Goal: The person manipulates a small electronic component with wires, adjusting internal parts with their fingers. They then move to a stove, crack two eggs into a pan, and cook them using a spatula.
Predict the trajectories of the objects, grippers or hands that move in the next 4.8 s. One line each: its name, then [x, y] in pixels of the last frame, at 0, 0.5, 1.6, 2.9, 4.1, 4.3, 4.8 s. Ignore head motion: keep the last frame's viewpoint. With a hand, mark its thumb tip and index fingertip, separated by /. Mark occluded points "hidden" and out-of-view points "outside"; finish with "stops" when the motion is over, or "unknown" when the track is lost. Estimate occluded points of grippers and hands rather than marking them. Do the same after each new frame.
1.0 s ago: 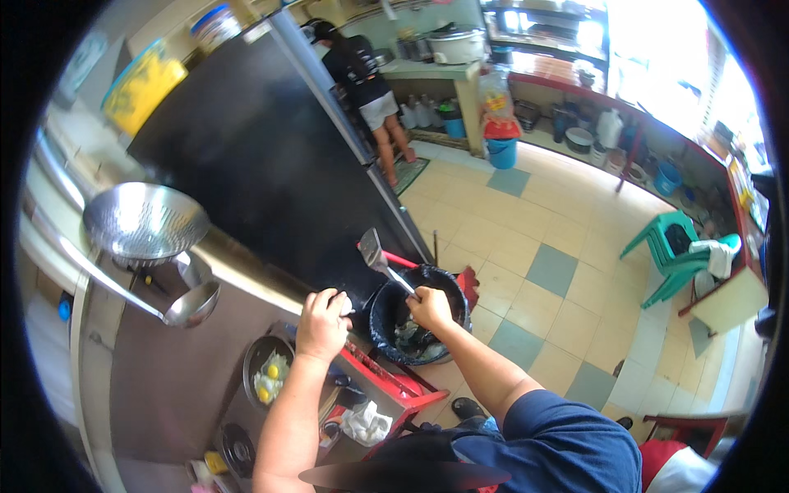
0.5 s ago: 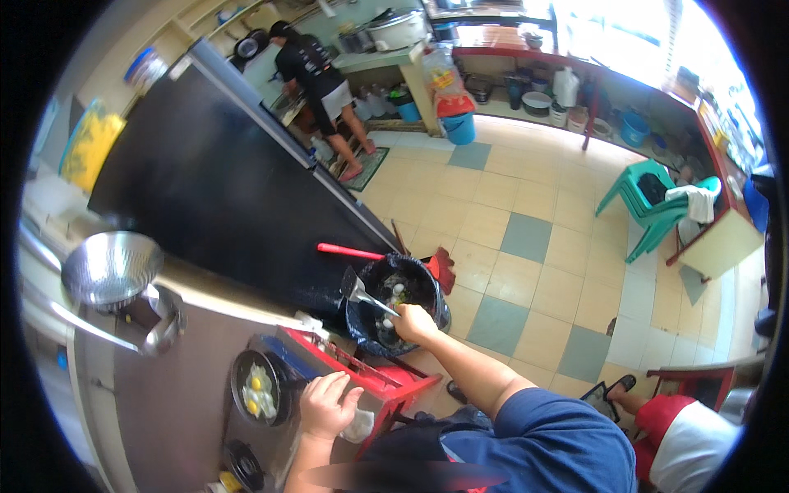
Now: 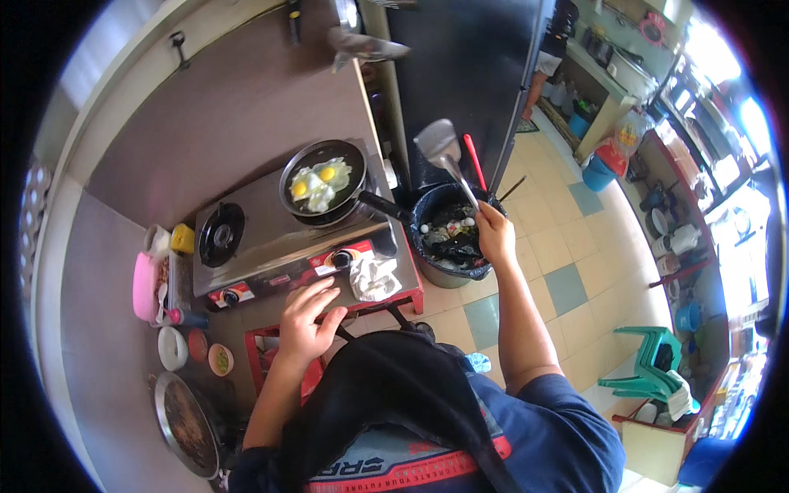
metal spatula with long handle: [457, 175] [380, 165] [379, 156] [382, 158] [484, 184] [447, 180] [413, 173]
left hand: [346, 310]/[336, 292] [272, 379]/[269, 370] [270, 381]/[268, 372] [274, 381]/[270, 372] [279, 376]/[277, 366] [282, 375]/[279, 365] [286, 375]/[284, 366]
right hand: [480, 212]/[479, 203] [419, 176]/[412, 168] [409, 164]/[405, 161] [415, 171]/[410, 164] [494, 216]/[495, 210] [464, 236]/[466, 236] [442, 232]/[442, 225]

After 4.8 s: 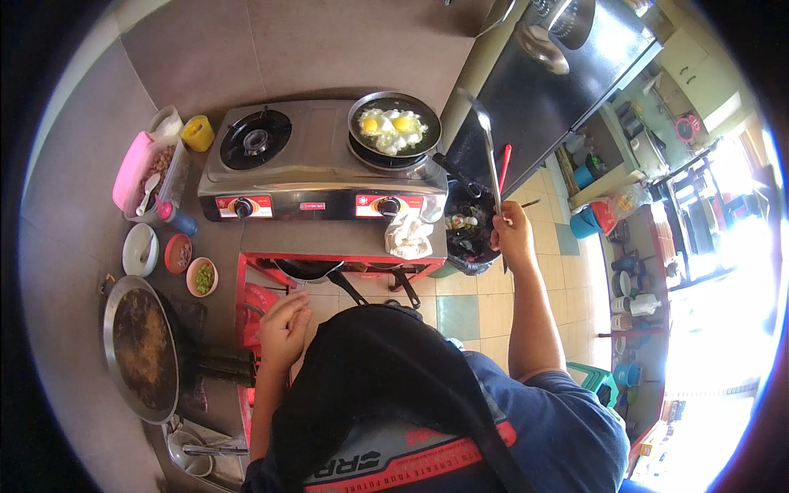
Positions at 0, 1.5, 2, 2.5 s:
metal spatula with long handle: [491, 158] [445, 147] [438, 139] [435, 132]
right hand: [497, 215]/[496, 210] [487, 167]/[481, 161] [481, 160]/[475, 153] [473, 153]/[468, 146]

